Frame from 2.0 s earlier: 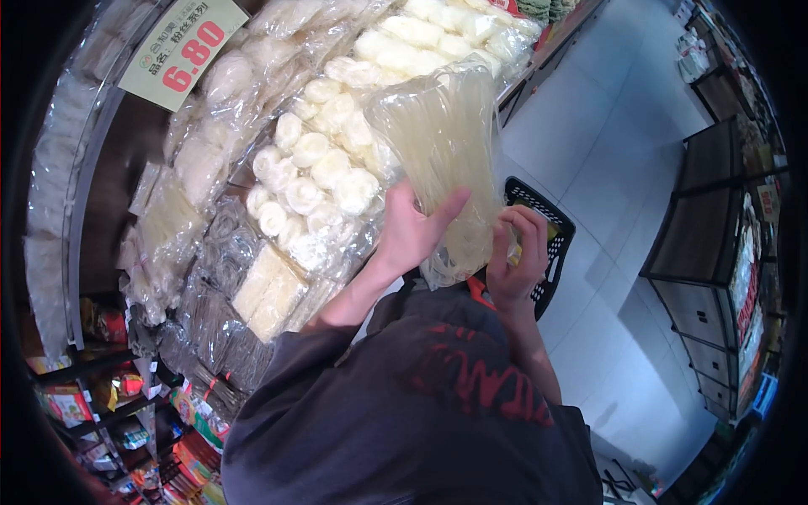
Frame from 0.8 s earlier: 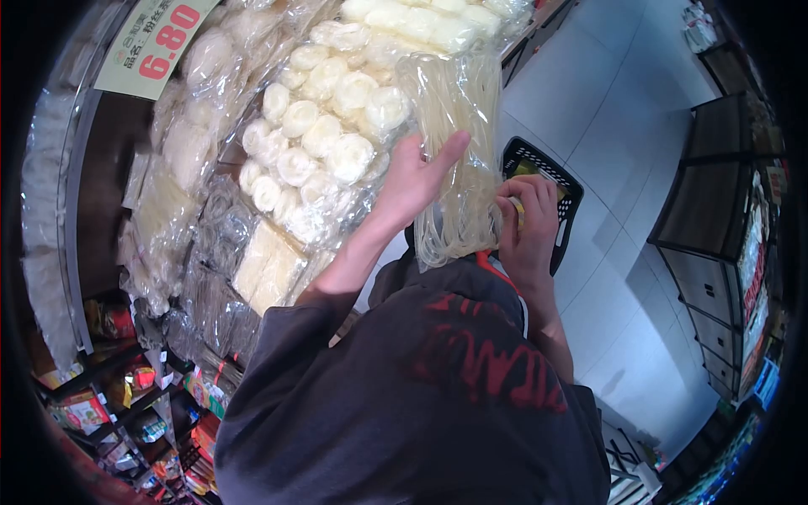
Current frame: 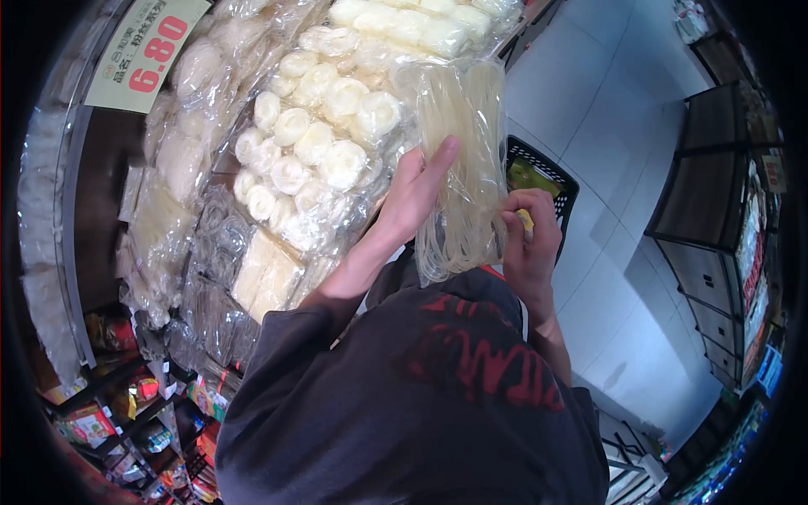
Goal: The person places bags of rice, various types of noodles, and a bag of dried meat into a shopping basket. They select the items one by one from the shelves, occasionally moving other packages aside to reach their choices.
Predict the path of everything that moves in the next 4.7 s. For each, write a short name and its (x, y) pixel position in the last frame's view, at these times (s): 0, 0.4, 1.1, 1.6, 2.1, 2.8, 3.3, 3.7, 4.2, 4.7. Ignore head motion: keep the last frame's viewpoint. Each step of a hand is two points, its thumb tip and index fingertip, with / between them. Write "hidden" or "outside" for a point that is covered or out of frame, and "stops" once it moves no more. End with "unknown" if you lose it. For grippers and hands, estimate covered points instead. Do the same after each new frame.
clear bag of yellowish glass noodles: (458, 167) (458, 162) (457, 145) (466, 154) (475, 157) (486, 163) (490, 166) (489, 179) (523, 237) (574, 207)
left hand: (451, 138)/(467, 147) (447, 144)/(463, 151) (464, 163)/(459, 155) (477, 177)/(464, 160) (492, 177)/(472, 159) (501, 180)/(484, 157) (507, 183)/(489, 165) (493, 168)/(494, 171) (529, 228)/(526, 229) (515, 273)/(507, 269)
right hand: (505, 211)/(510, 209) (509, 214)/(516, 214) (497, 201)/(513, 180) (505, 203)/(509, 201) (506, 201)/(509, 193) (514, 201)/(519, 197) (519, 205)/(523, 203) (505, 232)/(547, 189) (527, 266)/(527, 247) (581, 234)/(586, 215)

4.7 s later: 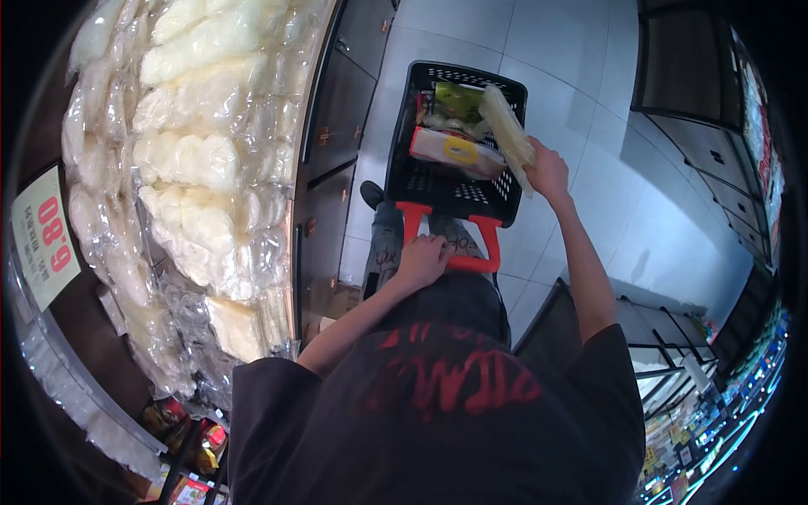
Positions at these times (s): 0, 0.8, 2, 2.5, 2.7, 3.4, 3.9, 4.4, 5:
clear bag of yellowish glass noodles: (508, 136) (452, 115) hidden hidden hidden hidden hidden hidden hidden
black shopping basket with red handle: (460, 149) (459, 129) (438, 128) (422, 101) (434, 84) (465, 21) outside outside outside
left hand: (450, 250)/(441, 247) (448, 245)/(440, 247) (456, 219)/(446, 220) (455, 188)/(459, 194) (459, 174)/(459, 177) (479, 75)/(470, 79) (404, 17)/(406, 15) unknown
right hand: (528, 168)/(530, 140) (487, 146)/(487, 128) (454, 226)/(459, 211) (422, 155)/(430, 140) (468, 157)/(477, 145) (476, 87)/(484, 81) (494, 35)/(495, 29) (491, 8)/outside outside

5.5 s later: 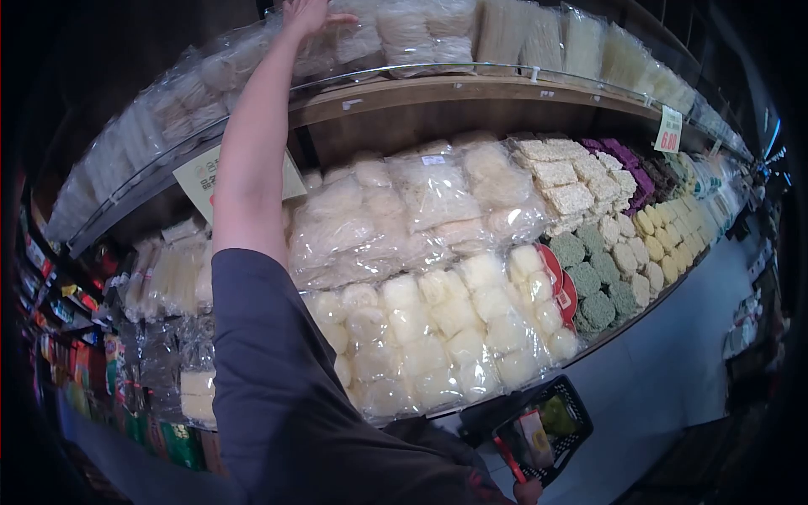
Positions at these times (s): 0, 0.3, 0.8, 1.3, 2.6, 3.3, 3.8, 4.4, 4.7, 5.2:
clear bag of wide white noodles: (331, 32) (325, 25) (314, 18) (464, 123) (455, 298) (471, 313) (483, 317) (561, 443) (570, 455) (590, 436)
black shopping basket with red handle: (544, 429) (544, 429) (543, 429) (544, 427) (541, 428) (542, 429) (544, 428) (572, 434) (590, 439) (576, 433)
left hand: (344, 19)/outside (332, 5)/outside outside (476, 42)/outside (471, 270)/(519, 290) (496, 286)/(525, 308) (496, 296)/(530, 318) (572, 402)/(568, 413) (577, 443)/(567, 433) (527, 466)/(524, 465)
right hand: (520, 477)/(525, 478) (521, 477)/(524, 482) (522, 478)/(525, 479) (518, 481)/(523, 481) (521, 481)/(523, 478) (521, 482)/(523, 476) (516, 480)/(519, 477) (533, 468)/(534, 458) (555, 469)/(555, 466) (582, 450)/(591, 445)

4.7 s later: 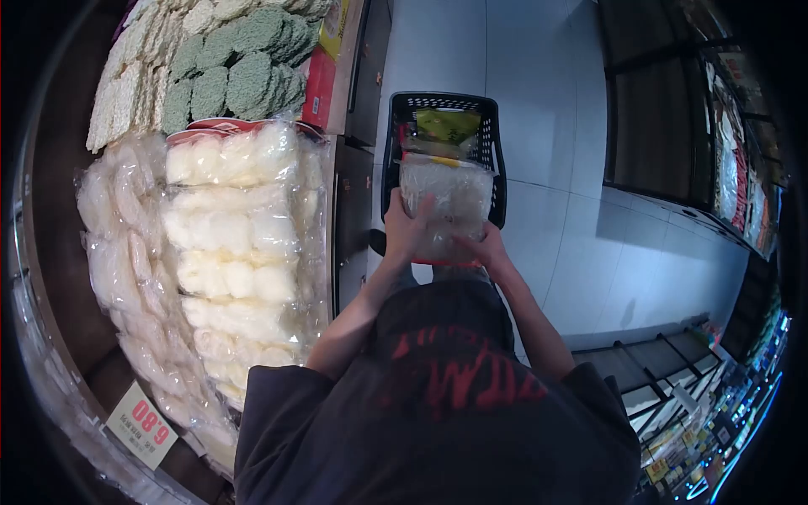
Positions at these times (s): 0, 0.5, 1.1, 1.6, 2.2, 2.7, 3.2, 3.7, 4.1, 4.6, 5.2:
clear bag of wide white noodles: (444, 210) (474, 123) (458, 122) stops
black shopping basket with red handle: (444, 164) (448, 147) (449, 135) (449, 126) (453, 89) (465, 54) (489, 15) outside outside outside outside
left hand: (429, 197)/(412, 191) (440, 244)/(435, 247) (440, 235)/(434, 237) (441, 196)/(434, 198) (453, 138)/(443, 139) (474, 101)/(466, 105) (494, 57)/(486, 61) (503, 22)/(496, 27) outside/(494, 8) outside outside/(498, 2)
right hand: (453, 238)/(460, 220) (488, 141)/(492, 125) (479, 172)/(479, 159) (463, 223)/(459, 209) (455, 162)/(460, 157) (482, 122)/(485, 117) (504, 74)/(510, 70) (514, 38)/(516, 37) (513, 16)/(515, 15) outside (511, 10)/(517, 11)

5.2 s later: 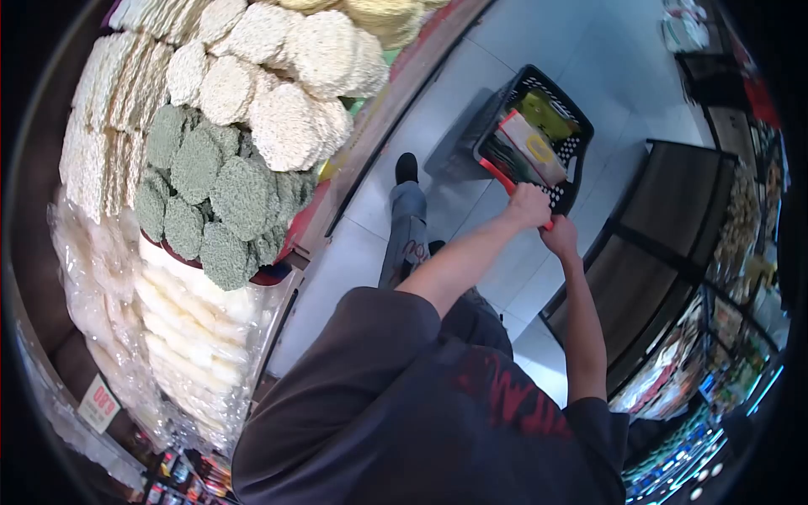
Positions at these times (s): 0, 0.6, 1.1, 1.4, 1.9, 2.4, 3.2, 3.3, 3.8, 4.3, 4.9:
black shopping basket with red handle: (535, 139) (517, 200) (557, 156) (610, 118) (638, 91) (631, 92) (613, 83) (606, 81) (591, 66) (600, 58) (626, 64)
left hand: (545, 213)/(535, 209) (484, 292)/(471, 296) (539, 232)/(526, 234) (599, 162)/(586, 163) (635, 127)/(621, 126) (528, 174)/(520, 171) (472, 127)/(469, 127) (452, 116)/(449, 114) (402, 157)/(402, 160) (387, 182)/(390, 180) (445, 114)/(445, 121)
right hand: (540, 225)/(546, 225) (478, 317)/(483, 306) (530, 257)/(537, 250) (591, 183)/(593, 184) (631, 139)/(635, 139) (634, 138)/(638, 135) (616, 127)/(623, 121) (614, 129)/(623, 125) (615, 126)/(623, 122) (622, 121)/(625, 125) (624, 116)/(627, 119)

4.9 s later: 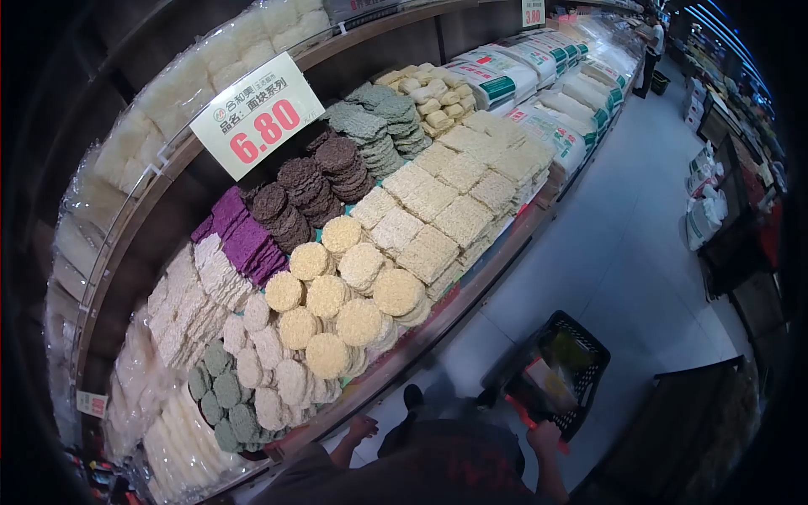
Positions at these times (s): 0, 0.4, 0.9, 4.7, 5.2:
black shopping basket with red handle: (558, 376) (579, 368) (596, 354) (604, 198) (604, 198)
gray package of buckwheat noodles: (364, 8) (364, 8) (364, 8) outside outside
left hand: (376, 421)/(378, 423) (404, 419)/(403, 420) (411, 428)/(411, 430) outside (464, 89)/(461, 82)
right hand: (534, 430)/(540, 430) (535, 421)/(546, 422) (552, 401)/(560, 401) unknown

